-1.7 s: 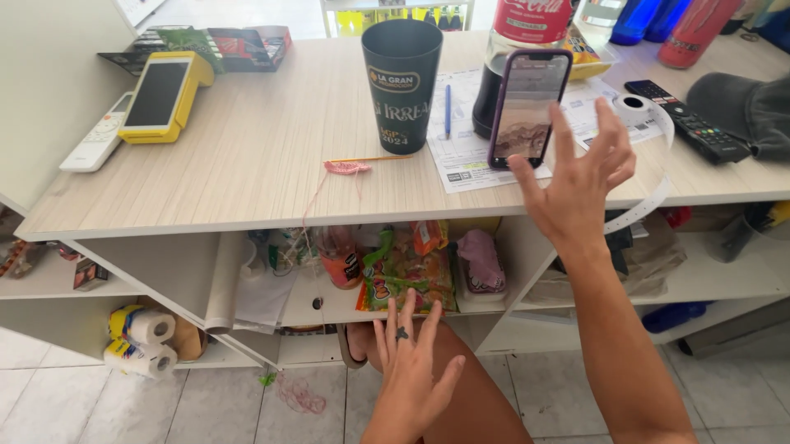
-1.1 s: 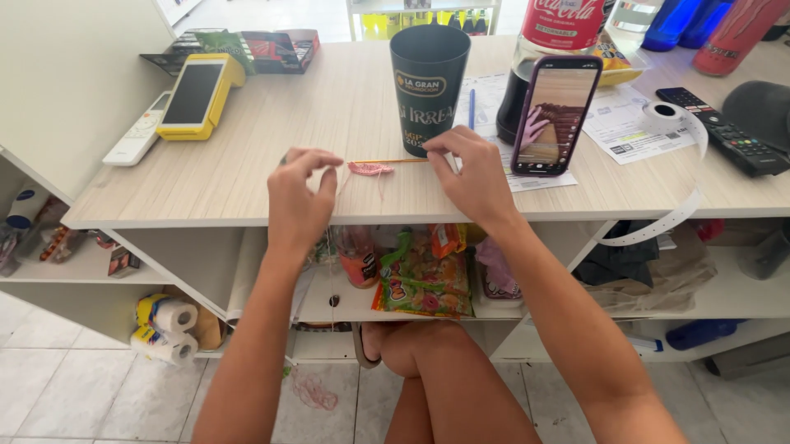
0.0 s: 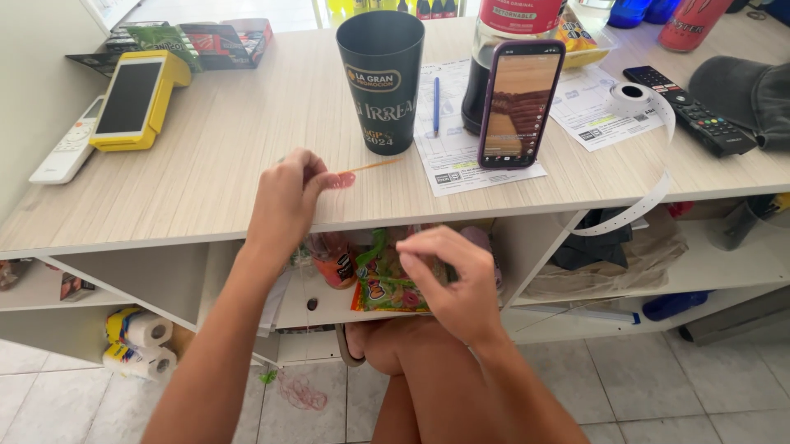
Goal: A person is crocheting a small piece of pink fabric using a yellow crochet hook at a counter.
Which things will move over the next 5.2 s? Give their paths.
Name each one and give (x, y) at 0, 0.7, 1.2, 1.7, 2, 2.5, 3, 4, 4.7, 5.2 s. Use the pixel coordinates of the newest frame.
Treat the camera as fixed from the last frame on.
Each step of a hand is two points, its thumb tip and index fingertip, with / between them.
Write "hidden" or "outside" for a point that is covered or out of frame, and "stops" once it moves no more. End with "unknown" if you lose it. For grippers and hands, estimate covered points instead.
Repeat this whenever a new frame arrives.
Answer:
yellow crochet hook: (365, 166) (476, 293) (495, 300) (491, 305) (482, 307) (486, 303) (495, 323) (478, 304) (479, 302) (494, 302)
small pink crocheted piece: (339, 180) (442, 302) (459, 322) (455, 324) (453, 326) (453, 321) (453, 323) (454, 329) (447, 331) (443, 331)
left hand: (346, 176)/(327, 181) (433, 305)/(426, 314) (450, 314)/(440, 322) (442, 307)/(438, 311) (439, 342)/(439, 341) (439, 331)/(453, 329) (438, 328)/(445, 325) (445, 338)/(457, 333) (440, 342)/(455, 347) (435, 335)/(458, 341)
right hand: (401, 255)/(392, 251) (443, 307)/(446, 293) (463, 308)/(451, 303) (469, 314)/(472, 307) (474, 313)/(479, 308) (485, 306)/(493, 303) (486, 324)/(514, 320) (490, 305)/(498, 300) (492, 304)/(502, 292) (502, 308)/(519, 292)

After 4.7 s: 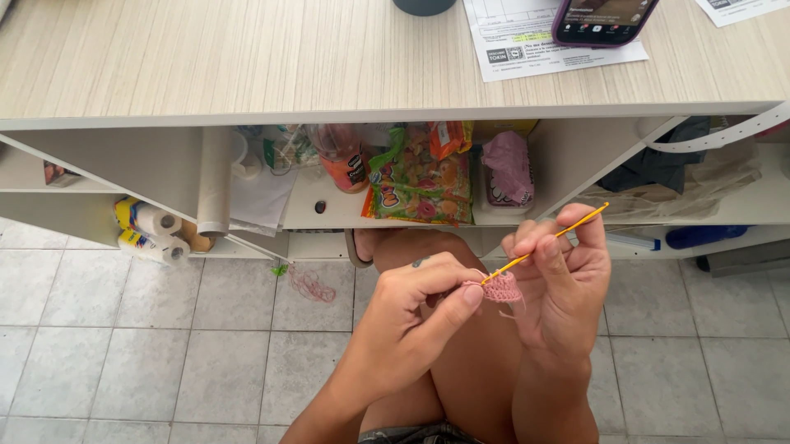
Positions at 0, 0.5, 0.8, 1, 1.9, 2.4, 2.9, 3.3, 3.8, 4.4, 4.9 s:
yellow crochet hook: (543, 244) (568, 248) (579, 256) (583, 258) (527, 358) (552, 305) (586, 290) (541, 276) (566, 287) (573, 311) (551, 313)
small pink crocheted piece: (499, 289) (494, 293) (492, 292) (492, 294) (496, 284) (484, 282) (481, 300) (487, 290) (482, 284) (489, 276) (491, 291)
left hand: (478, 289)/(494, 294) (473, 283)/(501, 289) (473, 283)/(498, 294) (472, 283)/(498, 294) (472, 285)/(484, 276) (476, 294)/(486, 292) (470, 293)/(483, 300) (474, 295)/(485, 283) (470, 289)/(484, 273) (465, 282)/(474, 269) (484, 298)/(486, 274)
right hand: (548, 241)/(562, 225) (565, 250)/(589, 229) (574, 255)/(604, 240) (572, 259)/(603, 244) (511, 345)/(549, 377) (538, 302)/(573, 305) (579, 285)/(617, 283) (542, 272)/(562, 271) (552, 275)/(591, 280) (552, 297)/(606, 312) (531, 307)/(565, 314)

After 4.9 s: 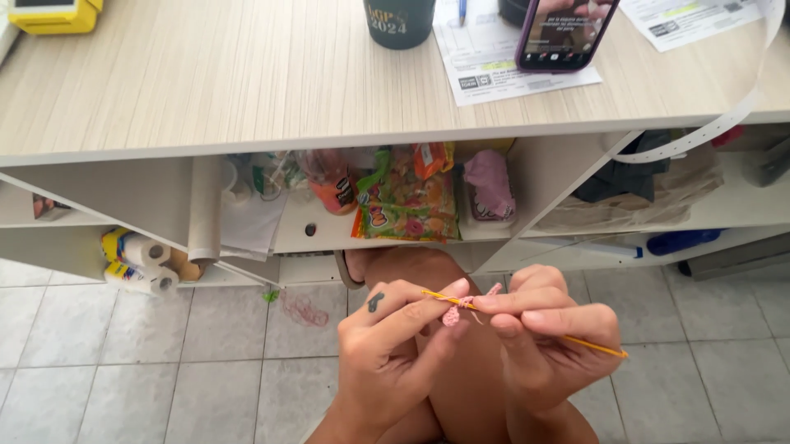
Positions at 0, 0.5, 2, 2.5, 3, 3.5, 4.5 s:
yellow crochet hook: (521, 322) (514, 312) (522, 311) (495, 347) (537, 316) (485, 303) (541, 308)
small pink crocheted piece: (467, 305) (453, 315) (452, 329) (456, 325) (454, 374) (455, 326) (474, 318)
left hand: (460, 312)/(460, 289) (460, 311)/(469, 303) (456, 315)/(460, 298) (454, 316)/(459, 303) (455, 355)/(459, 359) (461, 326)/(463, 316) (433, 305)/(456, 301)
right hand: (503, 317)/(533, 322) (504, 314)/(531, 312) (519, 310)/(536, 303) (483, 357)/(517, 365) (536, 318)/(555, 305) (495, 302)/(498, 303) (528, 307)/(557, 300)

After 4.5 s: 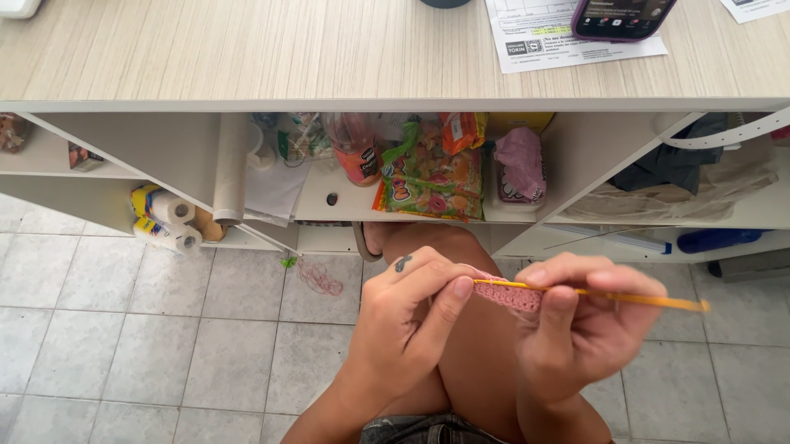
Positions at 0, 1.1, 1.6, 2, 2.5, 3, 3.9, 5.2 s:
yellow crochet hook: (580, 292) (556, 253) (589, 306) (526, 353) (524, 302) (574, 299) (541, 315) (570, 303)
small pink crocheted piece: (506, 296) (490, 294) (495, 276) (508, 280) (489, 273) (475, 292) (482, 293) (477, 345)
left hand: (464, 279)/(487, 277) (465, 284)/(485, 286) (465, 281)/(485, 276) (470, 282)/(479, 275) (469, 291)/(478, 287) (469, 292)/(480, 298) (480, 297)/(476, 267) (476, 328)/(477, 334)
right hand: (566, 289)/(598, 285) (561, 255)/(568, 237) (571, 305)/(612, 305) (509, 348)/(544, 365) (520, 310)/(546, 305) (569, 299)/(591, 294) (533, 317)/(559, 315) (572, 306)/(585, 295)

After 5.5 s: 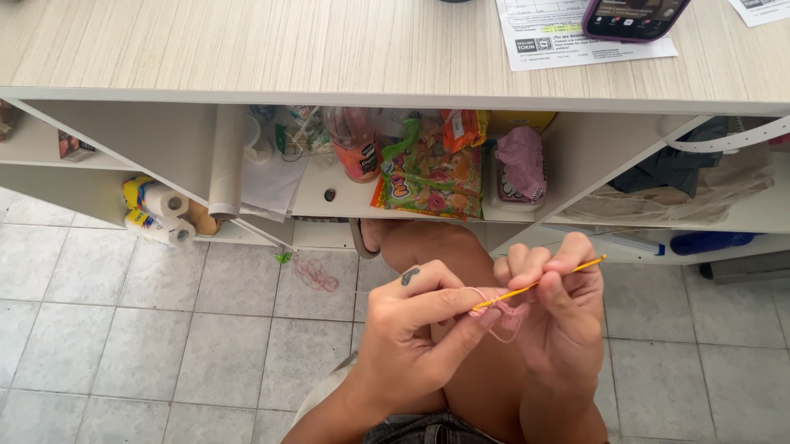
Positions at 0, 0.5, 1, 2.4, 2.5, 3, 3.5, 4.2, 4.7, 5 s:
yellow crochet hook: (538, 284) (530, 337) (564, 302) (512, 266) (506, 258) (476, 228) (478, 229) (513, 249) (539, 257) (571, 300)
small pink crocheted piece: (504, 316) (489, 277) (493, 319) (471, 284) (471, 279) (454, 265) (456, 268) (475, 279) (492, 285) (499, 300)
left hand: (494, 307)/(504, 297) (480, 278)/(479, 260) (495, 313)/(495, 303) (456, 263)/(474, 275) (451, 259)/(466, 267) (418, 241)/(442, 252) (421, 241)/(447, 252) (457, 259)/(474, 270) (472, 283)/(484, 275) (481, 285)/(481, 271)
right hand: (547, 277)/(553, 278) (523, 350)/(552, 367) (564, 308)/(582, 298) (491, 278)/(515, 265) (493, 272)/(518, 259) (480, 279)/(506, 271) (483, 281)/(495, 275) (518, 254)/(498, 239) (536, 259)/(543, 251) (551, 297)/(589, 294)

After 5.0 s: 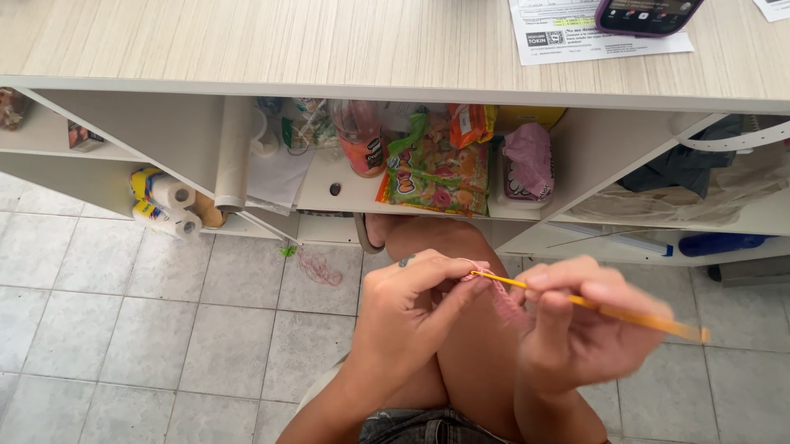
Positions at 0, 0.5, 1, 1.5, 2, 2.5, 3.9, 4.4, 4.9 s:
yellow crochet hook: (578, 301) (529, 292) (548, 250) (583, 274) (523, 348) (518, 293) (533, 320) (552, 289) (549, 272)
small pink crocheted piece: (504, 298) (483, 281) (500, 283) (493, 270) (499, 281) (478, 271) (496, 276) (497, 280) (500, 272)
left hand: (486, 283)/(486, 269) (479, 285)/(483, 277) (469, 280)/(492, 277) (468, 276)/(492, 267) (474, 273)/(480, 263) (470, 278)/(478, 269) (475, 278)/(485, 271) (498, 287)/(497, 273) (498, 275)/(503, 271)
right hand: (557, 298)/(597, 295) (509, 288)/(539, 295) (556, 248)/(572, 234) (573, 271)/(616, 267) (509, 329)/(541, 365) (510, 293)/(536, 299) (520, 316)/(549, 338) (544, 287)/(571, 290) (550, 274)/(567, 273)

